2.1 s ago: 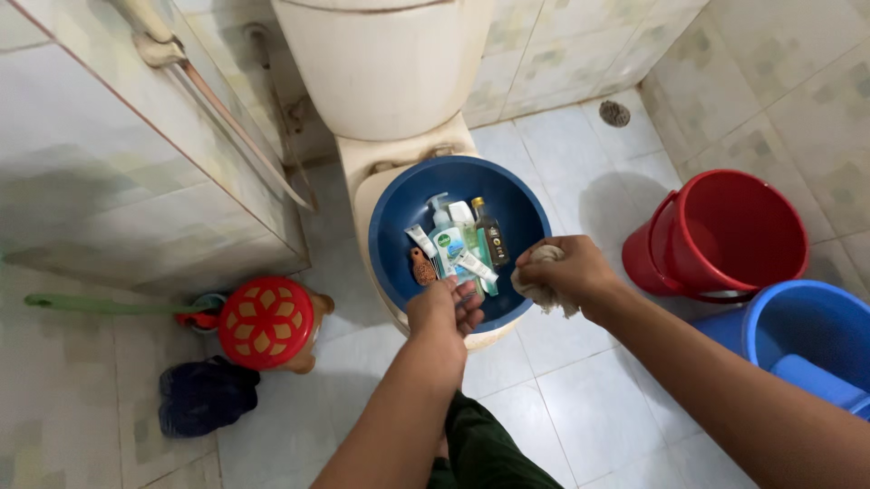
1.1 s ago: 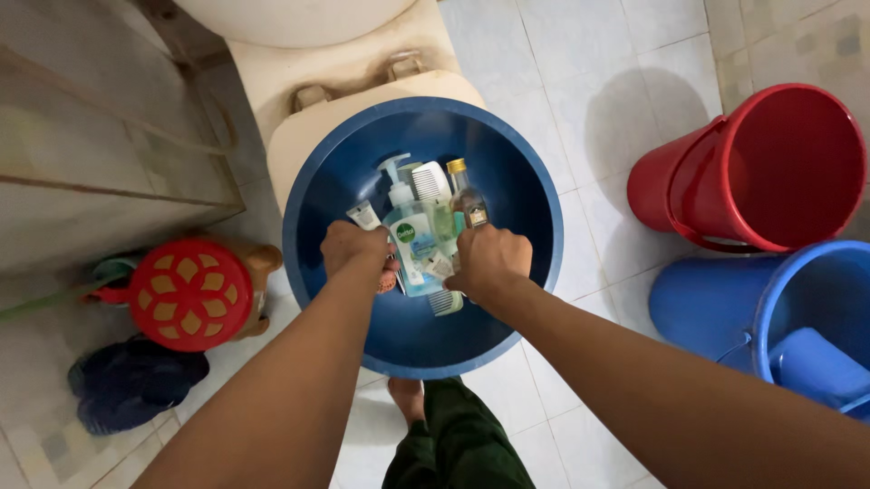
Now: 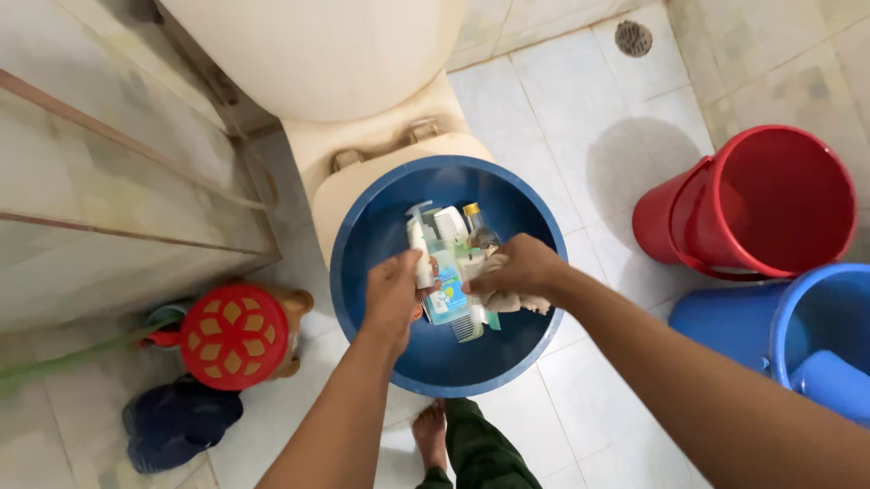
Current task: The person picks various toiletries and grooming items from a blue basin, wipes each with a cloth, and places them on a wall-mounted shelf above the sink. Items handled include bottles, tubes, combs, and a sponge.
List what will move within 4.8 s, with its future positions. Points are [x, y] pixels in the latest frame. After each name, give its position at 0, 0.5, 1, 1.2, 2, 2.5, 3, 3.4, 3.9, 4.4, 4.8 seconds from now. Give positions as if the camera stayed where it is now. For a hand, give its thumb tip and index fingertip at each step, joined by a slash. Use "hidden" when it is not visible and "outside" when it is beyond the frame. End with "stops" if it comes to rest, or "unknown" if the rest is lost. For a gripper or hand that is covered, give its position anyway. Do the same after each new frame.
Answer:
beige knitted cloth: [506, 288] [589, 302] [754, 437] outside hidden hidden hidden hidden hidden hidden hidden
white lotion tube with green stripe: [421, 253] [490, 271] [667, 452] outside hidden hidden hidden hidden hidden hidden hidden
white tube with small print: [473, 283] [529, 294] [682, 432] [803, 474] hidden hidden hidden hidden hidden hidden hidden
left hand: [418, 249]/[433, 259] [458, 261]/[501, 244] [637, 389]/[678, 375] [755, 445]/[780, 430] unknown
right hand: [468, 296]/[489, 286] [521, 300]/[540, 292] [661, 431]/[700, 415] [779, 455]/[817, 425] unknown

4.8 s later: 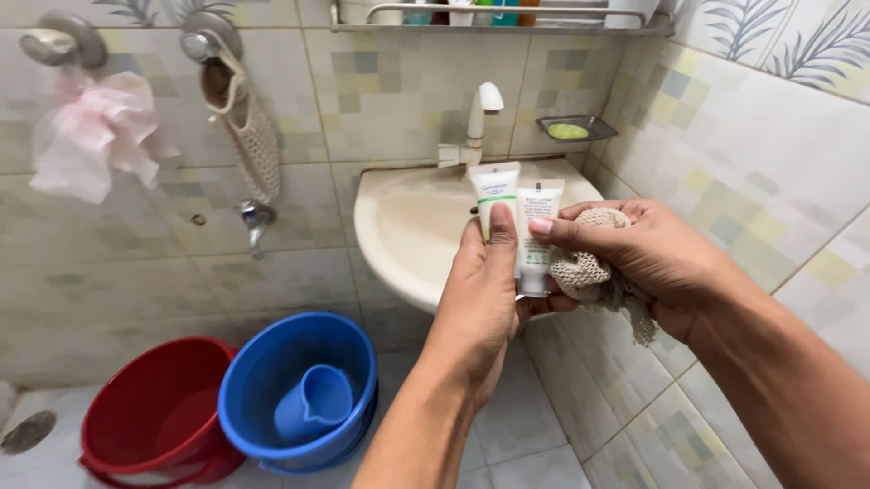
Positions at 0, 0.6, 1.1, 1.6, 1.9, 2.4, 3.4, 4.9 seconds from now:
beige knitted cloth: [598, 268] [596, 94] outside outside outside [516, 1] [537, 3] [468, 235]
white lotion tube with green stripe: [496, 204] [496, 75] outside outside outside outside outside outside
white tube with small print: [537, 234] [552, 65] outside outside outside outside outside outside
left hand: [498, 199]/[540, 204] [503, 78]/[502, 76] outside outside outside outside outside [454, 235]/[445, 220]
right hand: [543, 218]/[546, 246] [561, 66]/[568, 80] outside outside outside outside outside [464, 212]/[453, 222]

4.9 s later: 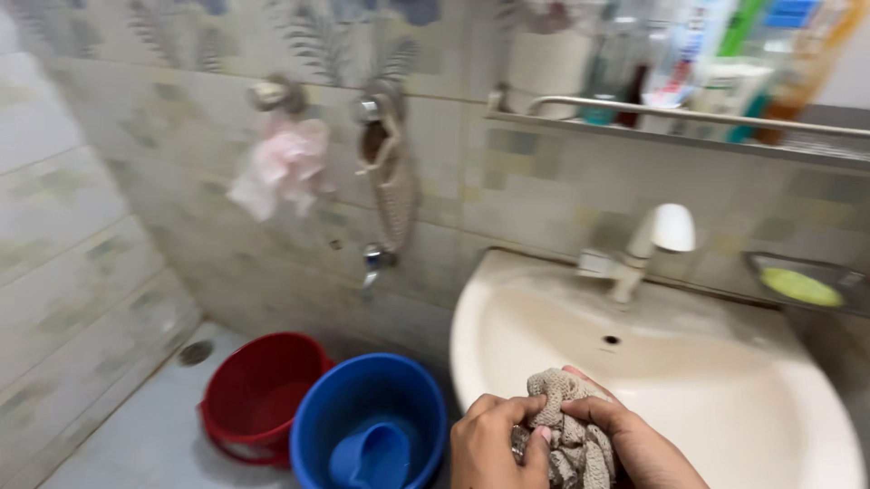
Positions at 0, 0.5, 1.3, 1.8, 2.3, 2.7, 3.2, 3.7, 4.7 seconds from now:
beige knitted cloth: [567, 432] outside hidden outside outside outside outside outside outside
left hand: [543, 429]/[538, 396] outside unknown
right hand: [573, 390]/[554, 394] outside unknown

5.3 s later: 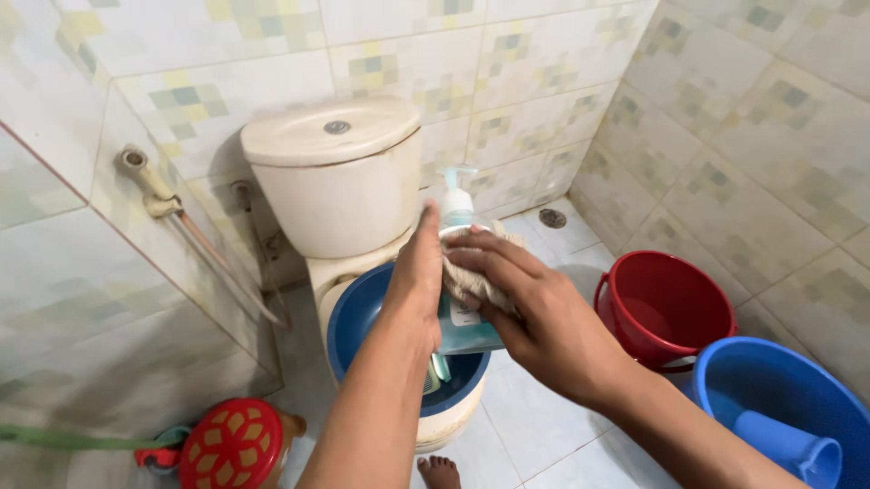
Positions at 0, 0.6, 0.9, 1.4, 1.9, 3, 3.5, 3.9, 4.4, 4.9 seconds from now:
beige knitted cloth: [473, 272] [675, 337] [751, 307] outside outside outside hidden hidden hidden hidden
Dettol pump bottle: [465, 278] [556, 279] [679, 349] outside outside outside hidden hidden hidden hidden
left hand: [428, 203]/[476, 227] [528, 192]/[546, 221] [752, 288]/[651, 274] outside outside unknown
right hand: [478, 305]/[451, 256] [682, 336]/[663, 290] [787, 238]/[735, 203] outside outside outside unknown

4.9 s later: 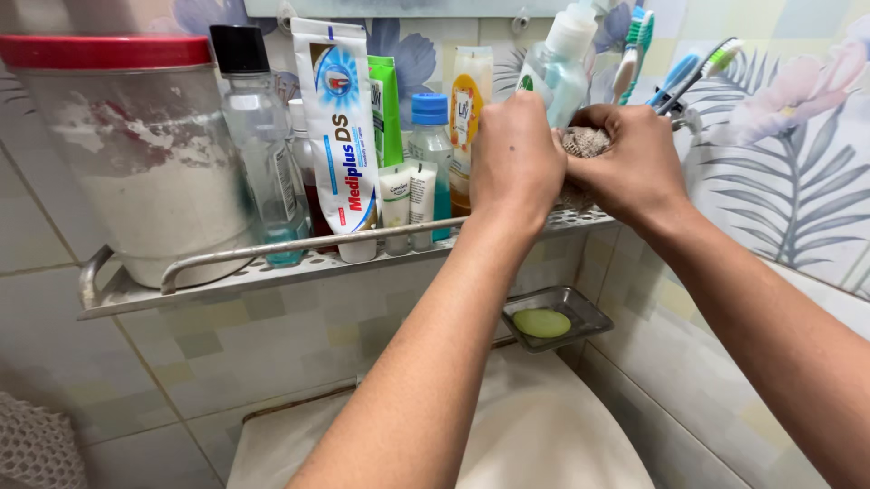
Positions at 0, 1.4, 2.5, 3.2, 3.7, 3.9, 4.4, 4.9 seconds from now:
beige knitted cloth: [582, 156] [568, 172] outside hidden hidden hidden hidden hidden
Dettol pump bottle: [555, 88] [518, 119] [537, 299] hidden hidden hidden hidden hidden
left hand: [557, 130]/[539, 127] [530, 164]/[527, 164] outside unknown
right hand: [548, 142]/[573, 129] [541, 189]/[554, 155] outside unknown

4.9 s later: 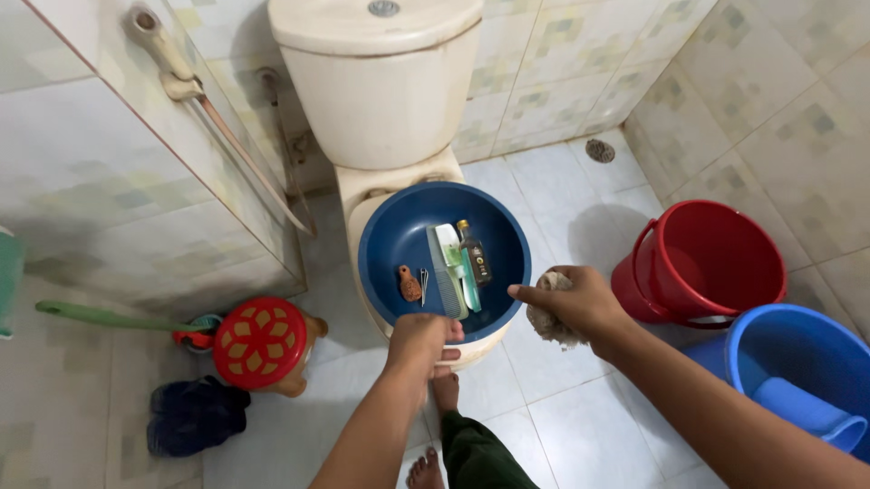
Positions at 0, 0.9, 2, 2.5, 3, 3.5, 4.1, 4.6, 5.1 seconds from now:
beige knitted cloth: [556, 307] [483, 300] [479, 304] [472, 278] [467, 277] [468, 278] [491, 241] [554, 229] [655, 242]
teal comb: [469, 280] [469, 280] [456, 278] [440, 263] [445, 258] [445, 263] [441, 237] [494, 213] [579, 196]
white comb with handle: [450, 247] [450, 247] [450, 247] [450, 247] [455, 258] [451, 278] [460, 254] [522, 236] [608, 229]
small light green tube: [455, 258] [455, 258] [455, 258] [457, 264] [453, 265] [454, 266] [454, 267] [507, 252] [588, 240]
left hand: [451, 326]/[461, 330] [419, 281]/[400, 267] [456, 292]/[454, 293] [441, 272]/[440, 275] [448, 266]/[444, 266] [445, 271]/[438, 269] [442, 243]/[438, 243] [498, 221]/[487, 225] [588, 205]/[572, 201]
right hand: [513, 295]/[537, 304] [467, 301]/[470, 291] [468, 306]/[461, 298] [457, 275]/[460, 266] [451, 275]/[454, 266] [452, 274]/[455, 274] [474, 228]/[479, 232] [574, 187]/[538, 205] [630, 220]/[622, 227]

